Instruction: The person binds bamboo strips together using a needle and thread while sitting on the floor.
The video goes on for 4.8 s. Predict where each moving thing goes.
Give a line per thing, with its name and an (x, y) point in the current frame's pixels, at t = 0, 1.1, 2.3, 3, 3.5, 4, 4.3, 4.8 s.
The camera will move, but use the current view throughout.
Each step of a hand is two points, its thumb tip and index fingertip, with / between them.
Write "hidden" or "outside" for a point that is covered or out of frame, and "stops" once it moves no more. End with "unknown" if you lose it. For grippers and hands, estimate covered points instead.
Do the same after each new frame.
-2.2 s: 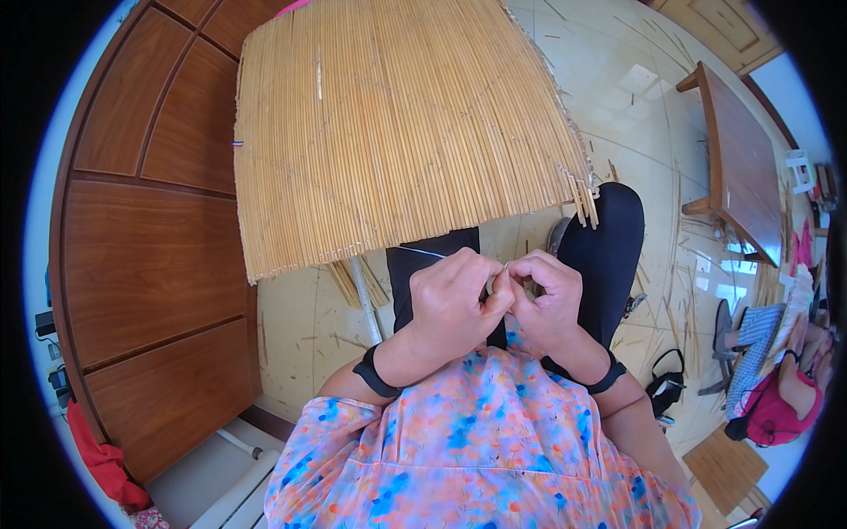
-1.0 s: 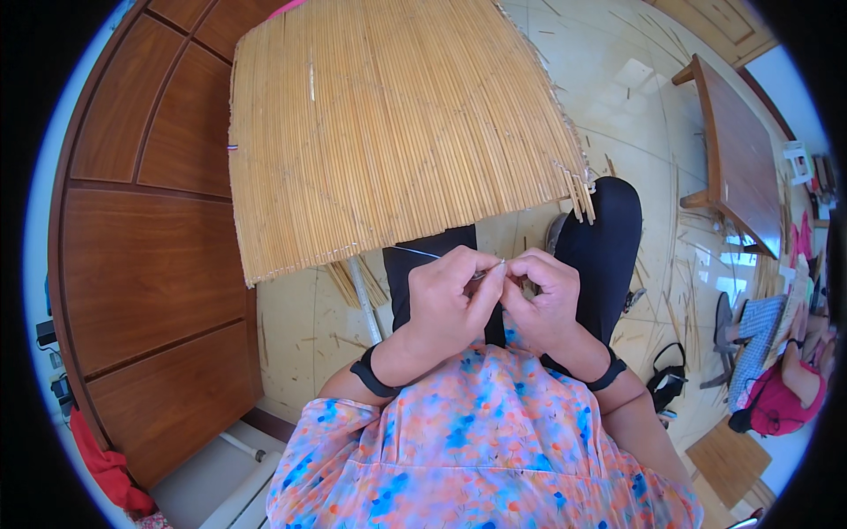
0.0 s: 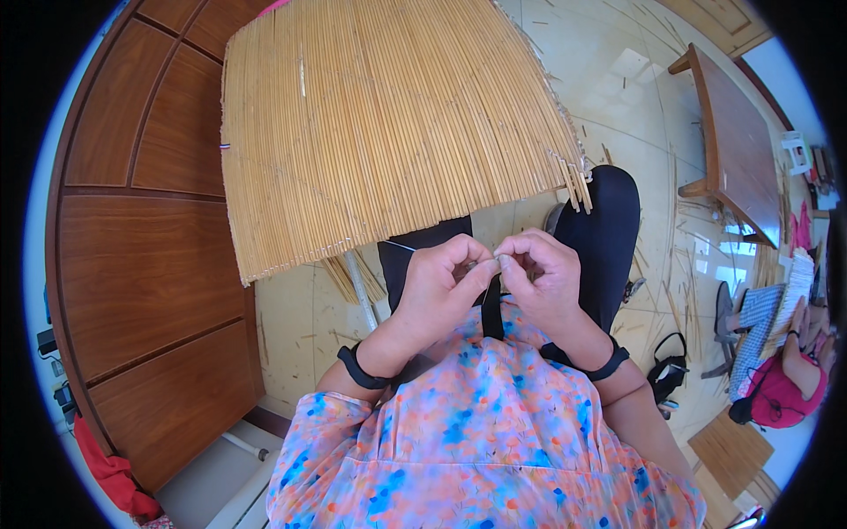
bamboo strip mat: (388, 122) (388, 122) (388, 122) (388, 122) (388, 122) (374, 108) (366, 99) (401, 29)
metal sewing needle: (490, 274) (479, 269) (470, 279) (478, 293) (442, 276) (335, 280) (324, 259) (285, 173)
white thread: (401, 246) (394, 242) (386, 245) (390, 247) (378, 246) (366, 262) (363, 251) (376, 205)
left hand: (494, 266)/(487, 268) (481, 260)/(480, 265) (465, 262)/(466, 269) (458, 282)/(462, 273) (419, 287)/(415, 282) (319, 264)/(323, 261) (315, 258)/(320, 252) (268, 183)/(276, 172)
right hand: (501, 257)/(501, 252) (499, 253)/(492, 238) (472, 259)/(464, 248) (461, 255)/(456, 266) (450, 274)/(451, 268) (409, 231)/(387, 213) (406, 222)/(386, 205) (492, 102)/(461, 73)

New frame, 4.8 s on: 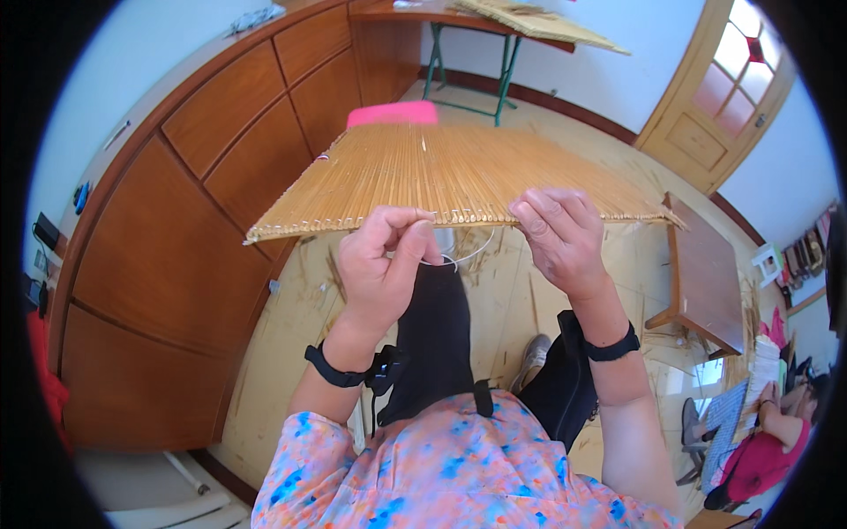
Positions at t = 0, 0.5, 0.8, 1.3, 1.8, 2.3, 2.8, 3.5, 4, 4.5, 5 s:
bamboo strip mat: (463, 172) (535, 152) (580, 154) (568, 238) (515, 289) (509, 291) (507, 291) (509, 286) (509, 288) (503, 311) (488, 328)
metal sewing needle: (429, 225) (524, 219) (577, 215) (585, 253) (541, 287) (533, 291) (538, 293) (541, 287) (540, 288) (522, 316) (493, 360)
white thread: (470, 255) (594, 202) (641, 209) (602, 263) (533, 304) (534, 295) (533, 297) (542, 290) (541, 290) (522, 318) (492, 358)
left hand: (419, 225)/(422, 223) (518, 218)/(517, 218) (578, 215)/(571, 214) (575, 267)/(573, 266) (525, 301)/(532, 290) (519, 305)/(528, 291) (519, 308)/(528, 294) (528, 303)/(532, 292) (527, 302)/(532, 292) (505, 329)/(512, 322) (476, 368)/(486, 362)
right hand: (523, 225)/(515, 208) (650, 205)/(667, 186) (701, 209)/(716, 193) (634, 255)/(641, 240) (567, 288)/(570, 273) (559, 294)/(562, 273) (554, 293)/(555, 277) (558, 287)/(560, 274) (555, 289)/(558, 276) (540, 317)/(544, 300) (522, 358)/(527, 339)

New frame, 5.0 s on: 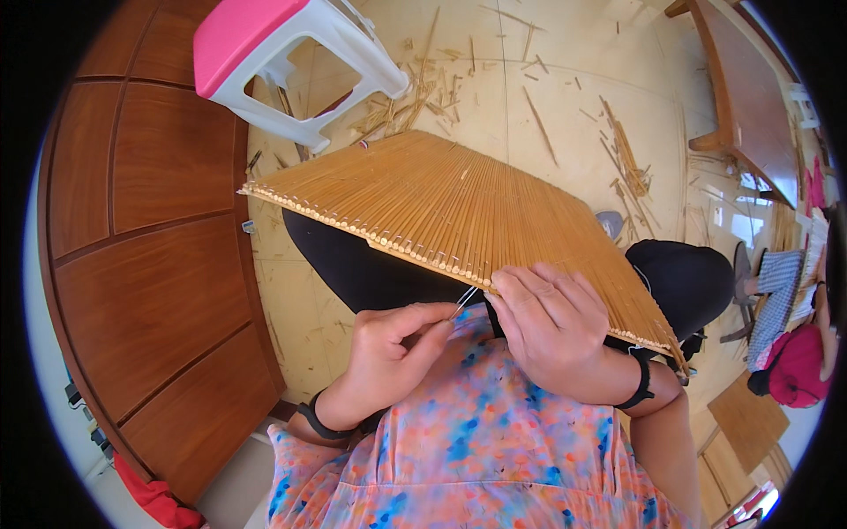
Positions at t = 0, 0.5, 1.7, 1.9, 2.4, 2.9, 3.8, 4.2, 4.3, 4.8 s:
bamboo strip mat: (463, 218) (453, 208) (477, 94) (476, 94) (475, 95) (473, 168) (484, 202) stops
metal sewing needle: (466, 300) (464, 301) (555, 112) (556, 110) (553, 114) (500, 233) hidden hidden hidden hidden
white thread: (464, 296) (466, 290) hidden hidden hidden (504, 227) hidden hidden hidden hidden
left hand: (442, 321)/(455, 308) (446, 320)/(461, 294) (536, 149)/(540, 126) (537, 147)/(543, 122) (538, 151)/(543, 130) (477, 253)/(492, 231) (469, 314)/(478, 299) (471, 312)/(481, 299) (474, 312)/(484, 300) (482, 316)/(490, 302)
right hand: (508, 299)/(508, 274) (513, 296)/(508, 265) (594, 107)/(594, 83) (594, 108)/(594, 84) (594, 111)/(596, 87) (541, 235)/(545, 205) (538, 326)/(528, 284) (534, 339)/(526, 291) (536, 343)/(524, 294) (537, 335)/(528, 291)

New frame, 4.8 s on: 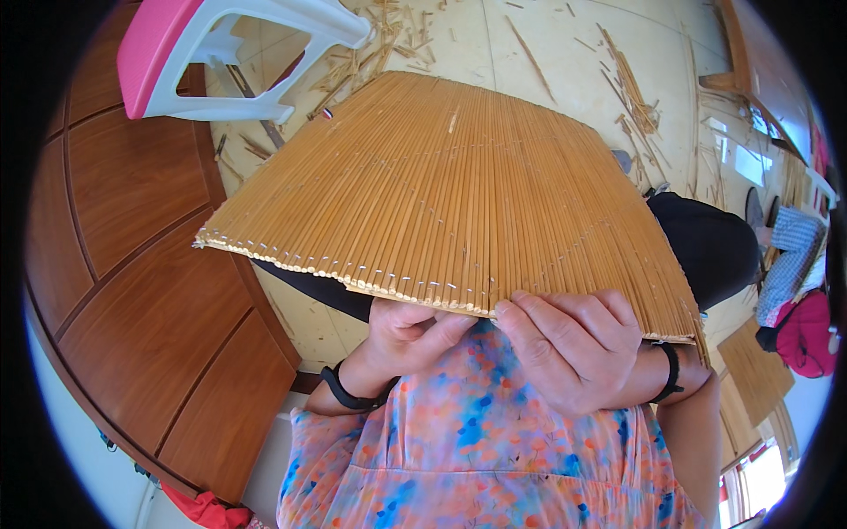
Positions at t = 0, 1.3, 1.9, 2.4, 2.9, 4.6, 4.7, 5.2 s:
bamboo strip mat: (461, 192) (467, 194) (467, 192) (462, 188) (462, 192) (626, 223) (624, 228) (639, 253)
metal sewing needle: hidden hidden hidden (469, 299) (501, 226) (646, 277) (647, 277) (700, 213)
white thread: hidden hidden hidden hidden (469, 282) hidden hidden (664, 314)
left hand: (469, 315)/(477, 298) (456, 320)/(464, 289) (441, 319)/(455, 298) (454, 295)/(462, 282) (455, 262)/(463, 253) (640, 279)/(637, 279) (638, 278)/(635, 278) (706, 224)/(687, 235)
right hand: (530, 343)/(517, 303) (524, 354)/(509, 312) (521, 337)/(513, 301) (537, 331)/(517, 288) (524, 303)/(508, 264) (634, 322)/(635, 308) (635, 321)/(637, 305) (638, 328)/(639, 315)

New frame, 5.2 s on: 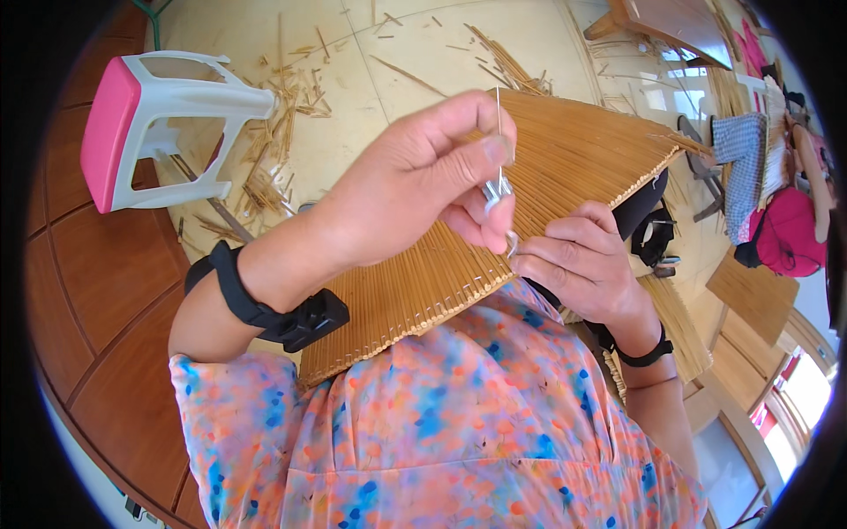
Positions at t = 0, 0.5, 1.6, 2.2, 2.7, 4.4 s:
bamboo strip mat: (503, 205) (533, 205) (526, 185) (513, 192) (515, 191) (518, 187)
metal sewing needle: (499, 132) (483, 80) (460, 166) (489, 214) (508, 249) (513, 248)
white thread: (511, 242) (508, 226) (470, 198) (513, 239) (515, 253) (518, 253)
left hand: (507, 138)/(504, 160) (476, 99)/(492, 117) (439, 171)/(454, 167) (475, 221)/(488, 210) (462, 243)/(491, 234) (465, 237)/(495, 232)
right hand: (538, 277)/(525, 262) (552, 251)/(570, 277) (517, 196)/(520, 227) (537, 246)/(542, 292) (541, 252)/(538, 298) (541, 254)/(544, 304)

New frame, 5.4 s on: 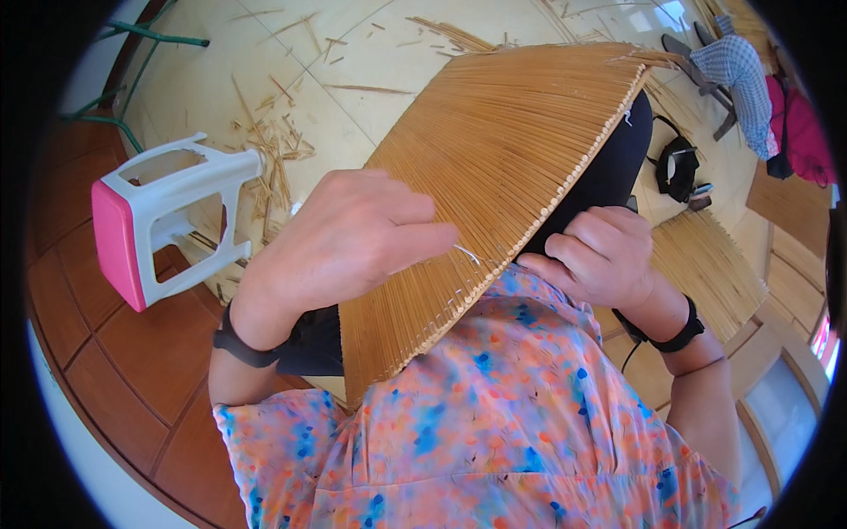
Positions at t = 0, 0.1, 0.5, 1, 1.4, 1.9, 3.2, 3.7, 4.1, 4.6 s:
bamboo strip mat: (483, 179) (483, 170) (440, 182) (413, 191) (403, 195) (403, 198) (402, 213) (392, 215) (347, 166) (339, 170)
metal sewing needle: (466, 253) (465, 248) (388, 215) (314, 164) (309, 170) (314, 173) (378, 203) (413, 204) (348, 137) hidden
white thread: (470, 257) (468, 251) (388, 216) (299, 183) (295, 187) (298, 188) (321, 202) hidden hidden hidden
left hand: (405, 247)/(440, 234) (403, 244)/(441, 233) (333, 209)/(365, 198) (282, 173)/(298, 166) (278, 177)/(295, 168) (286, 181)/(304, 172) (355, 207)/(311, 152) (341, 214)/(340, 151) (171, 392)/(126, 385) (283, 153)/(277, 122)
right hand: (539, 253)/(564, 257) (544, 241)/(552, 235) (451, 215)/(456, 196) (369, 170)/(362, 143) (366, 168)/(358, 151) (367, 177)/(361, 148) (378, 183)/(376, 157) (383, 162)/(379, 139) (329, 95)/(317, 73) (307, 95)/(302, 74)

